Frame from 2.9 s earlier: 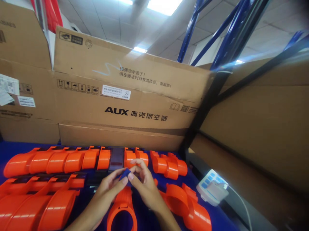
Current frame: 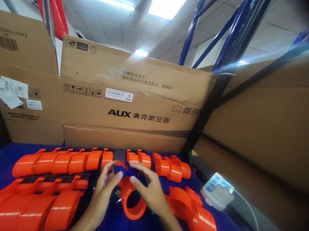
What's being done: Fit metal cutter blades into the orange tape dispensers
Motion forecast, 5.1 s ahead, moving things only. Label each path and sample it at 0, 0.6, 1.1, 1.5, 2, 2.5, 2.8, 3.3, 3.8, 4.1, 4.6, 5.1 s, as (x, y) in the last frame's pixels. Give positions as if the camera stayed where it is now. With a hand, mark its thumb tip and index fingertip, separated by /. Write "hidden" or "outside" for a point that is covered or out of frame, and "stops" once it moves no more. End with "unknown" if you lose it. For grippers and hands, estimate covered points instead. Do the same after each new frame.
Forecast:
orange tape dispenser: (131, 194) (125, 182) (117, 175) (116, 174) (118, 173) (131, 202) (126, 179) (160, 154) (159, 159) (156, 160) (155, 162) (156, 164)
blue plastic guard flap: (132, 171) (131, 175) (127, 180) (126, 180) (129, 178) (128, 179) (116, 167) hidden hidden hidden hidden hidden
right hand: (131, 176)/(130, 164) (126, 183)/(130, 160) (122, 189)/(124, 167) (121, 190)/(123, 166) (125, 185)/(129, 160) (138, 169)/(130, 175) (128, 201)/(129, 168) (162, 155)/(173, 150) (157, 156)/(163, 151) (153, 158)/(159, 152) (156, 160)/(158, 154) (166, 166)/(167, 160)

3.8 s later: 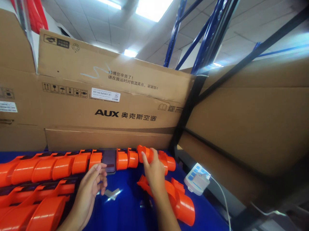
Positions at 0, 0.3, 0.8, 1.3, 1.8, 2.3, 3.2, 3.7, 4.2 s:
orange tape dispenser: (168, 192) (168, 192) (168, 192) (168, 192) (157, 187) (134, 177) (102, 183) (102, 186) (99, 189)
left hand: (99, 165)/(105, 165) (101, 167)/(107, 167) (105, 170)/(109, 171) (106, 170)/(109, 171) (108, 170)/(110, 171) (114, 174)/(117, 170) (104, 168)/(105, 170) (104, 166)/(108, 176) (105, 167)/(108, 178)
right hand: (145, 152)/(151, 147) (141, 155)/(148, 148) (144, 157)/(146, 150) (153, 161)/(155, 155) (160, 181)/(154, 176) (145, 174)/(139, 164) (113, 199)/(115, 192) (114, 195)/(116, 195) (116, 184)/(117, 185)

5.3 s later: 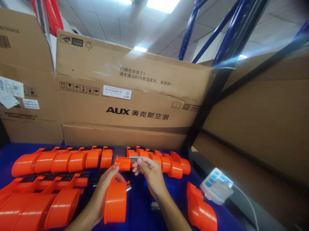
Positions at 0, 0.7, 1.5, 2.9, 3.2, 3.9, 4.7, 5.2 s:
orange tape dispenser: (116, 194) (116, 195) (119, 198) (123, 204) (123, 204) (121, 197) (121, 200) (117, 202)
black roller: hidden hidden hidden hidden hidden (129, 158) (125, 163) (121, 163)
left hand: (118, 166)/(121, 181) (118, 164)/(118, 179) (121, 167)/(122, 177) (126, 171)/(127, 183) (126, 172)/(127, 183) (121, 165)/(122, 168) (124, 169)/(124, 170) (121, 170)/(121, 175)
right hand: (138, 159)/(135, 164) (137, 160)/(132, 167) (135, 163)/(135, 177) (167, 182)/(167, 177) unknown

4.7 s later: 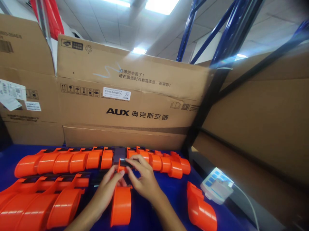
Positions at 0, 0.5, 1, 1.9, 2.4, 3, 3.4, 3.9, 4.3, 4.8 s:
orange tape dispenser: (121, 200) (118, 202) (118, 203) (118, 202) (119, 202) (119, 201) (119, 202) (119, 202) (119, 201) (118, 208)
black roller: (126, 163) (121, 163) (122, 163) (122, 164) (122, 164) (120, 164) (121, 164) (120, 164) (120, 163) (124, 169)
blue plastic side cap: hidden hidden hidden hidden (138, 163) (132, 164) (131, 167) (129, 168) (129, 166) (130, 170)
left hand: (124, 169)/(125, 170) (121, 170)/(121, 175) (122, 170)/(121, 175) (122, 169)/(122, 173) (124, 168)/(123, 169) (122, 164)/(119, 157) (123, 164)/(120, 158) (122, 167)/(119, 160) (122, 167)/(119, 160) (127, 172)/(125, 159)
right hand: (129, 167)/(124, 160) (148, 177)/(150, 177) (143, 194)/(141, 185) (143, 174)/(139, 176) (137, 162)/(138, 162) (133, 165)/(136, 167) (132, 172)/(134, 174) (130, 171)/(132, 176) (129, 172)/(131, 176) (134, 166)/(130, 160)

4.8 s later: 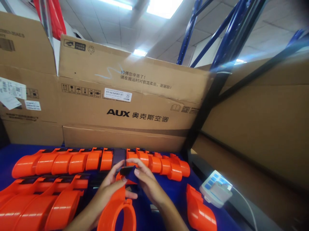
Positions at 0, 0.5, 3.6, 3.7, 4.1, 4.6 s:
orange tape dispenser: (117, 210) (118, 211) (124, 194) (128, 191) (129, 193) (127, 186)
blue plastic side cap: (130, 171) (126, 171) hidden (112, 168) (112, 171) hidden
right hand: (135, 167)/(130, 162) (127, 170)/(130, 166) (131, 170)/(129, 161) (130, 171)/(129, 162) (130, 174)/(128, 163) (130, 175)/(129, 160)

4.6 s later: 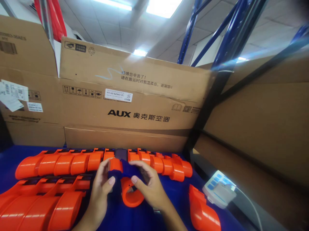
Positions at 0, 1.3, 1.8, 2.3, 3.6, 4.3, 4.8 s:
orange tape dispenser: (129, 187) (116, 171) (115, 170) (133, 187) (178, 192) (174, 201) (174, 201)
blue plastic guard flap: (130, 170) (127, 176) (126, 176) (130, 167) hidden hidden hidden
left hand: (113, 173)/(109, 159) (118, 172)/(111, 160) (117, 171)/(110, 160) (116, 176)/(118, 161) (123, 170)/(127, 175) (133, 182)/(133, 187) (131, 177)/(132, 182)
right hand: (131, 176)/(131, 161) (126, 185)/(128, 165) (126, 186)/(127, 165) (139, 170)/(131, 164) (175, 186)/(183, 184) (196, 195)/(199, 188) (201, 199)/(198, 193)

